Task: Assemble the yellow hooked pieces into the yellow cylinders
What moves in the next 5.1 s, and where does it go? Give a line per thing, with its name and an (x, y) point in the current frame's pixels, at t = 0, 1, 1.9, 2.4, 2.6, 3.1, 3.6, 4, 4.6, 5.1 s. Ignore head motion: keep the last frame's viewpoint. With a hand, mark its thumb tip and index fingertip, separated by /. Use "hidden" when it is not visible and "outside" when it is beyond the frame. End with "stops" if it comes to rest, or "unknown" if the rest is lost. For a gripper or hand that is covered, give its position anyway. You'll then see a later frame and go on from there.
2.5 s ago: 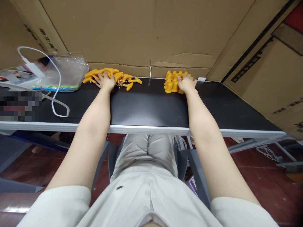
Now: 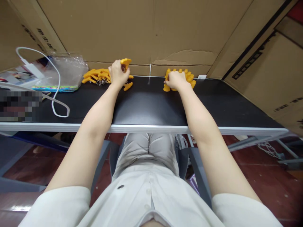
yellow hooked piece with chain: (125, 63) (137, 65) (141, 71) (142, 77) (143, 77) (141, 76) stops
yellow ribbed cylinder: (167, 86) (160, 83) (157, 78) (156, 77) (156, 78) (154, 76) stops
left hand: (129, 67)/(125, 67) (142, 64)/(137, 68) (143, 71)/(141, 72) (144, 83)/(145, 70) (140, 80)/(143, 71) (138, 79)/(139, 72) (139, 80)/(141, 73) stops
right hand: (165, 83)/(168, 81) (157, 90)/(158, 83) (155, 83)/(156, 79) (154, 82)/(154, 76) (153, 82)/(153, 77) (155, 82)/(156, 73) (155, 63)/(157, 80) (154, 61)/(156, 80) (153, 77)/(157, 72) (153, 78)/(158, 74)

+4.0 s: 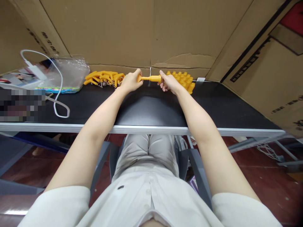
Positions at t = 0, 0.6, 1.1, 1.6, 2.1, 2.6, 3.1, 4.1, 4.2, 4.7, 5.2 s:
right hand: (154, 64)/(156, 82) (153, 79)/(157, 75) (153, 80)/(158, 77) (154, 78)/(157, 78) (153, 74)/(157, 78) (154, 74)/(158, 79) (154, 78)/(156, 77) stops

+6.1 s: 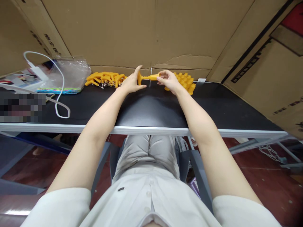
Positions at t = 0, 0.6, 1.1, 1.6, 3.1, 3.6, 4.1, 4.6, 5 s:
yellow hooked piece with chain: (141, 78) (153, 80) (159, 79) (160, 79) (160, 79) hidden hidden hidden hidden
yellow ribbed cylinder: (154, 78) (157, 83) hidden hidden hidden hidden hidden hidden hidden
yellow hooked piece with chain: hidden (128, 79) (128, 79) (130, 80) hidden (135, 74) (142, 80) (142, 80) (140, 79)
left hand: (144, 88)/(142, 70) (140, 89)/(141, 86) (139, 89)/(139, 86) (133, 88)/(134, 87) unknown
right hand: (153, 78)/(157, 76) (157, 86)/(154, 87) (161, 84)/(158, 85) (164, 83)/(159, 85) (154, 90)/(155, 85) (156, 86)/(154, 83) (155, 85)/(153, 81) (151, 85)/(150, 78) (152, 83)/(154, 80)

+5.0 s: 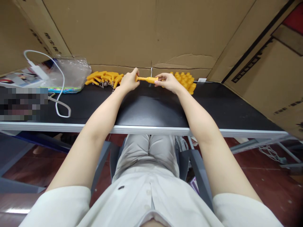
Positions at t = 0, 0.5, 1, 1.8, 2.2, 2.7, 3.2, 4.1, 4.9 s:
right hand: (152, 83)/(154, 79) (152, 70)/(157, 80) (154, 65)/(154, 81) (157, 63)/(155, 82) (154, 77)/(155, 76) (152, 70)/(155, 80) (154, 67)/(156, 80) (152, 74)/(155, 79) (152, 70)/(156, 79)

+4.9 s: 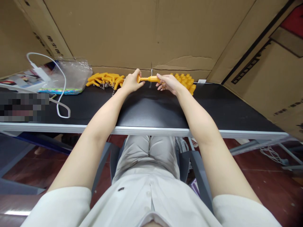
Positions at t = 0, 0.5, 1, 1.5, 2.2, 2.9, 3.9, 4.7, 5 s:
yellow hooked piece with chain: (142, 79) (141, 80) (151, 77) (157, 75) (159, 79) (159, 79) (159, 79) hidden hidden
yellow ribbed cylinder: (154, 79) (153, 79) (162, 76) (159, 82) (159, 86) stops
yellow hooked piece with chain: hidden hidden hidden (134, 84) (133, 83) (136, 79) (133, 70) (143, 73) (142, 78)
yellow ribbed cylinder: hidden hidden hidden hidden hidden hidden (153, 89) (156, 82) (156, 81)
left hand: (142, 84)/(141, 76) (142, 84)/(141, 77) (139, 83)/(138, 71) (134, 86)/(136, 84) (132, 91)/(136, 85) (132, 84)/(134, 77) (135, 69)/(127, 67) (145, 73)/(142, 69) (146, 81)/(142, 68)
right hand: (152, 72)/(156, 81) (152, 71)/(154, 80) (162, 72)/(162, 72) (160, 86)/(155, 79) (167, 83)/(165, 79) (169, 81)/(168, 80) (152, 92)/(153, 87) (153, 85)/(152, 81) (154, 85)/(152, 80)

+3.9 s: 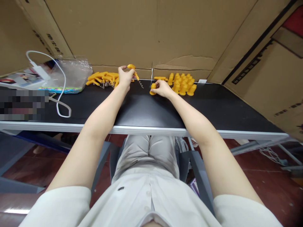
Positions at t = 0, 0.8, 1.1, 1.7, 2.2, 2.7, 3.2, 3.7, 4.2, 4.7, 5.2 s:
yellow hooked piece with chain: (133, 69) (143, 72) (142, 78) (143, 80) (143, 79) (143, 77) stops
yellow ribbed cylinder: (153, 88) (156, 82) (157, 81) (157, 81) (157, 81) (157, 79) (155, 77) stops
left hand: (136, 68)/(127, 66) (145, 72)/(142, 68) (147, 81)/(142, 68) (141, 84)/(143, 77) (141, 84)/(143, 76) (139, 81)/(142, 75) (137, 80)/(140, 75) (139, 80)/(141, 75) (141, 79)/(142, 75) (141, 80)/(142, 75) (143, 78)/(143, 74)
right hand: (152, 91)/(153, 87) (153, 85)/(153, 81) (154, 84)/(153, 79) (152, 84)/(150, 79) (149, 84)/(150, 79) (150, 82)/(151, 76) (151, 75)/(159, 77) (157, 65)/(157, 80) (155, 65)/(158, 80) (152, 73)/(157, 77) (155, 64)/(157, 80)

